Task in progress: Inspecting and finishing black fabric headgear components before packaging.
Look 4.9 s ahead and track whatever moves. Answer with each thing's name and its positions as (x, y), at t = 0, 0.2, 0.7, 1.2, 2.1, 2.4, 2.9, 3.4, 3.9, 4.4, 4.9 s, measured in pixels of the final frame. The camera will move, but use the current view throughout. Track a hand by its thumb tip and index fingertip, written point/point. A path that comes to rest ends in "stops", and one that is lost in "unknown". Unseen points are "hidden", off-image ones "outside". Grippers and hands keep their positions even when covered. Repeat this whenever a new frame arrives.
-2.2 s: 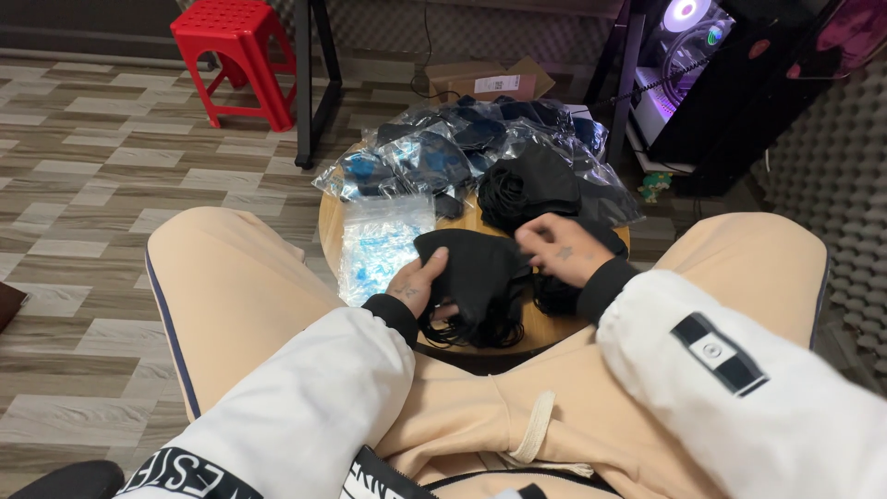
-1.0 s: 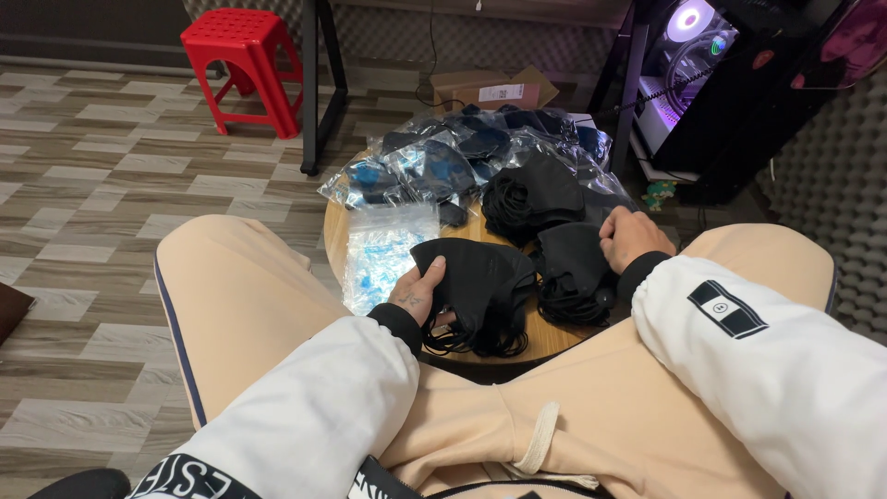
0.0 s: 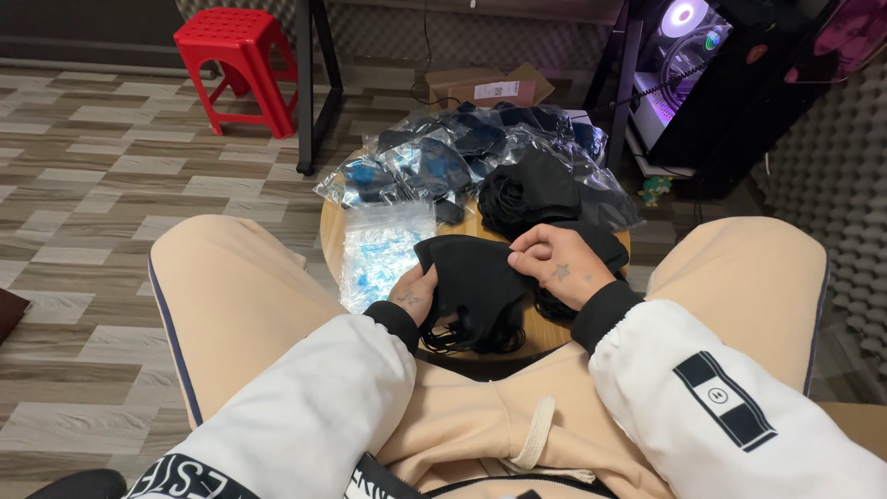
black fabric mask: hidden hidden hidden (572, 250) (572, 250) (572, 250) (572, 250) (583, 246) (517, 266) (476, 274) (477, 277)
left hand: (445, 254)/(441, 258) (458, 257)/(456, 260) (458, 245)/(451, 256) (433, 226)/(460, 219) (436, 258)/(432, 263) (438, 259)/(433, 263) (438, 260)/(434, 264) (437, 257)/(432, 261) (434, 256)/(431, 260) (448, 255)/(447, 257) (455, 242)/(449, 258)
right hand: (516, 260)/(515, 254) (510, 263)/(516, 258) (504, 261)/(512, 253) (497, 260)/(490, 267) (585, 250)/(587, 247) (584, 268)/(583, 260) (602, 253)/(610, 238) (626, 227)/(626, 224) (550, 240)/(542, 237) (511, 261)/(519, 259) (502, 256)/(505, 260)

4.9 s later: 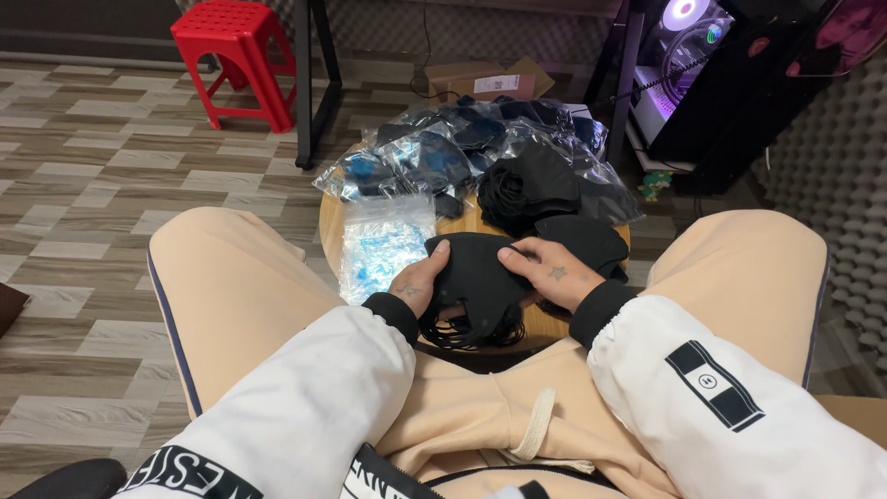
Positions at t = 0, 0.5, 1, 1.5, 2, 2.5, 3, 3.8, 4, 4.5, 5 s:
stack of black fabric masks: (475, 277) (468, 275) (477, 278) (474, 277) (476, 277) (471, 277) (447, 271) (472, 279) (473, 278) (468, 271) (478, 274)
black fabric mask: hidden hidden (573, 245) (573, 245) (573, 245) (580, 236) (506, 253) (474, 272) (475, 274) hidden hidden
left hand: (454, 237)/(448, 254) (430, 222)/(458, 217) (454, 253)/(450, 260) (442, 251)/(436, 258) (443, 252)/(439, 258) (439, 253)/(437, 258) (434, 243)/(427, 251) (420, 229)/(437, 250) (451, 237)/(443, 252) (419, 216)/(447, 210) (455, 250)/(447, 245)
right hand: (501, 252)/(504, 256) (497, 252)/(492, 266) (507, 250)/(510, 259) (586, 250)/(591, 249) (588, 260)/(597, 252) (611, 219)/(610, 211) (538, 232)/(534, 222) (506, 256)/(512, 248) (503, 249)/(509, 244) (498, 242)/(491, 257) (500, 236)/(505, 239)

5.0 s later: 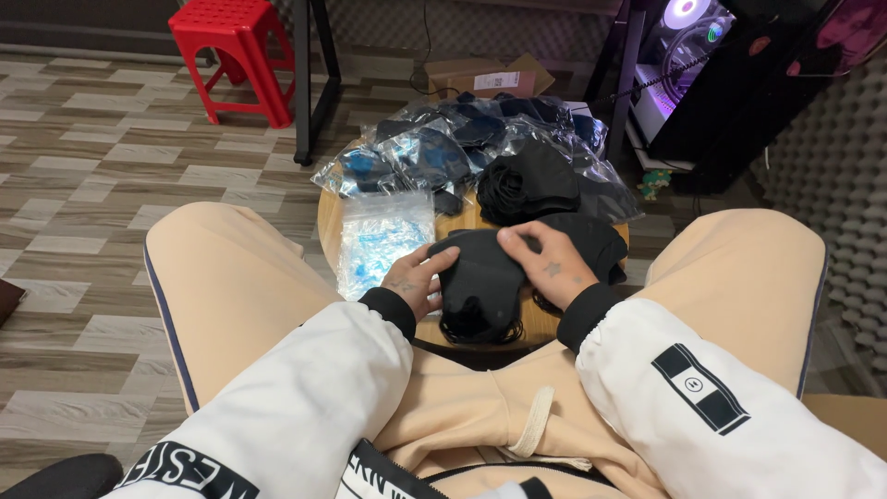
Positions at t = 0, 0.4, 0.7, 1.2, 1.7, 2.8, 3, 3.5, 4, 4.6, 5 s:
stack of black fabric masks: (478, 272) (490, 255) (507, 252) (511, 259) (512, 258) (541, 189) (545, 173) (534, 170) (513, 190) (491, 218) (499, 212)
clear plastic bag: (384, 241) (384, 241) (384, 241) (398, 251) (401, 248) (442, 231) (467, 216) (472, 211) (481, 219) (490, 219) (501, 211)
left hand: (456, 248)/(447, 242) (438, 241)/(425, 239) (360, 235)/(357, 240) (359, 242)/(352, 245) (365, 263)/(351, 261) (444, 219)/(437, 219) (465, 217)/(453, 216) (476, 204)/(467, 204) (491, 202)/(471, 190) (503, 202)/(492, 181) (474, 183)/(436, 129)
right hand: (501, 234)/(505, 237) (507, 255)/(507, 252) (522, 252)/(524, 250) (522, 258)/(521, 256) (521, 262)/(522, 259) (558, 195)/(562, 184) (566, 176)/(570, 162) (545, 177)/(543, 163) (521, 200)/(530, 194) (510, 209)/(505, 195) (532, 208)/(526, 199)

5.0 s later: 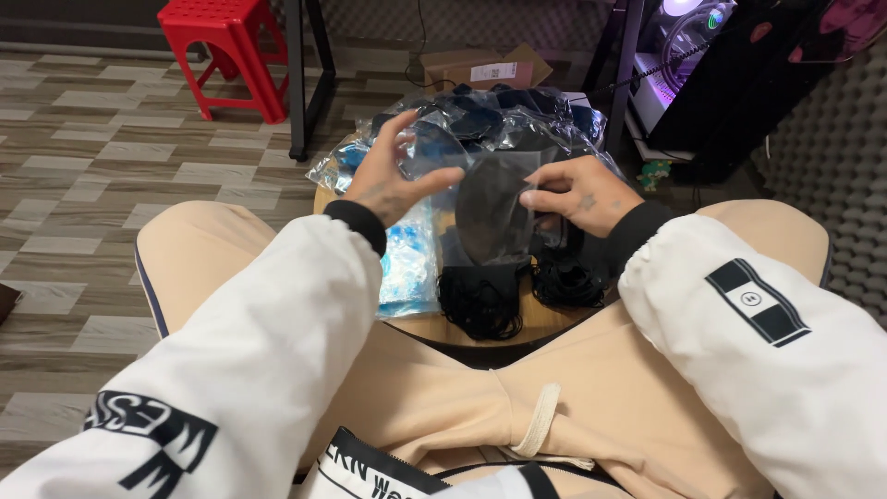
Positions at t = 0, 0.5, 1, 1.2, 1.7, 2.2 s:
stack of black fabric masks: (492, 208) (477, 212) (475, 228) (470, 226) (438, 205) (478, 180)
clear plastic bag: (489, 208) (472, 211) (481, 225) (477, 223) (441, 194) (478, 175)
left hand: (465, 178)/(426, 123) (456, 217)/(448, 212) (467, 216)/(460, 211) (457, 213)/(447, 208) (418, 183)/(415, 191) (448, 205)/(448, 206)
right hand: (525, 203)/(520, 194) (507, 213)/(508, 201) (499, 226)/(510, 210) (500, 218)/(506, 210) (543, 219)/(534, 230) (519, 207)/(518, 215)

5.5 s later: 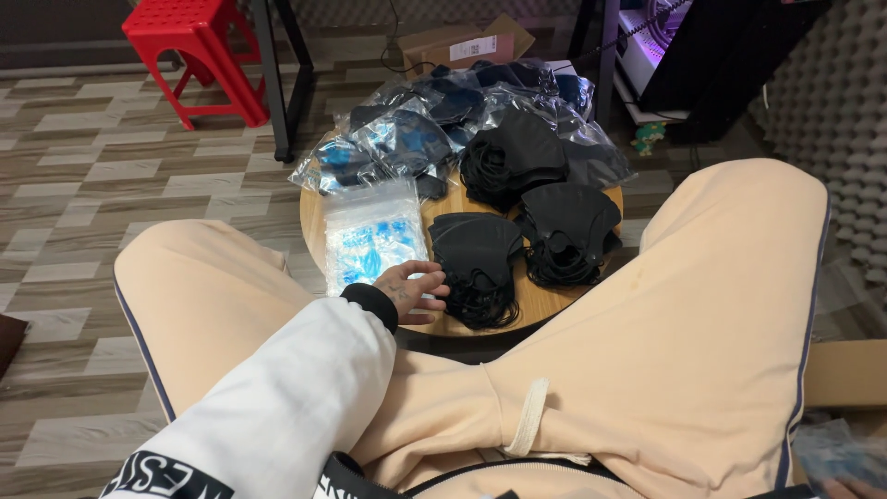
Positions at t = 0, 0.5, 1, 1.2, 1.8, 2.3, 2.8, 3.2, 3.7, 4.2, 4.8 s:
black fabric mask: (475, 245) (475, 245) (475, 245) (475, 245) (475, 245) (476, 245) (481, 238) (445, 252) (432, 255) (436, 258) (421, 250)
black fabric mask: hidden hidden hidden hidden hidden hidden hidden hidden (484, 243) (484, 243) (510, 237)
left hand: (440, 275)/(436, 271) (442, 277)/(437, 272) (439, 280)/(439, 275) (439, 281)/(438, 276) (438, 277)/(440, 272) (437, 278)/(440, 273) (451, 234)/(440, 238) (429, 246)/(423, 251) (416, 245)/(410, 252) (420, 247)/(414, 253) (406, 241)/(404, 246)

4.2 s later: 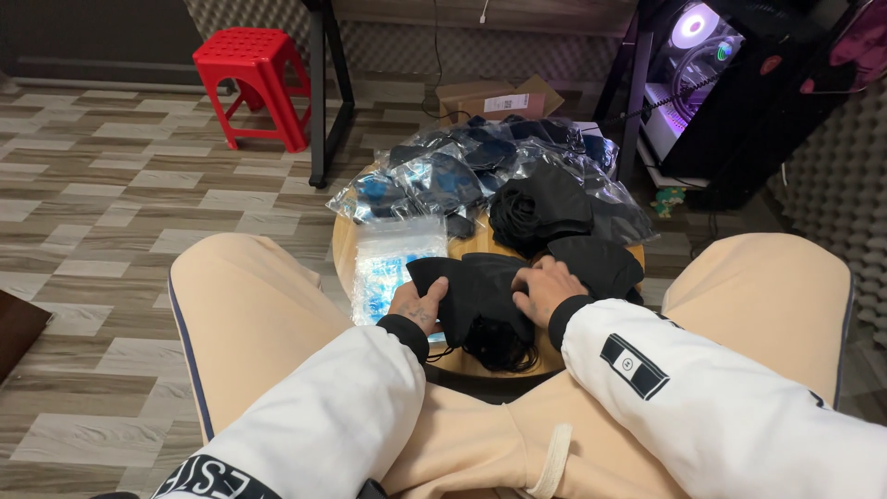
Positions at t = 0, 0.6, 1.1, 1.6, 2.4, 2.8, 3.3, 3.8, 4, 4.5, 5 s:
black fabric mask: (459, 290) (446, 281) (459, 294) (471, 299) (479, 301) (456, 301) (459, 299) (456, 299) (455, 299) (444, 297) (463, 298)
black fabric mask: (503, 279) (531, 275) (480, 292) (484, 297) (484, 301) hidden hidden hidden hidden hidden hidden
black fabric mask: hidden hidden hidden hidden hidden (498, 275) (498, 275) (498, 275) (500, 279) (517, 280) (485, 295)
left hand: (443, 277)/(435, 282) (431, 270)/(426, 274) (446, 267)/(457, 284) (462, 264)/(458, 286) (455, 251)/(471, 270) (439, 279)/(430, 290) (440, 276)/(430, 287) (444, 276)/(431, 286) (442, 275)/(430, 285) (428, 269)/(418, 280) (457, 276)/(456, 287)
right hand: (520, 296)/(518, 290) (564, 257)/(561, 253) (508, 281)/(509, 276) (507, 275)/(507, 274) (508, 279)/(495, 283) (516, 289)/(508, 288) (512, 300)/(510, 288) (527, 285)/(527, 273) (535, 276)/(535, 262) (564, 261)/(560, 257) (519, 289)/(521, 284)

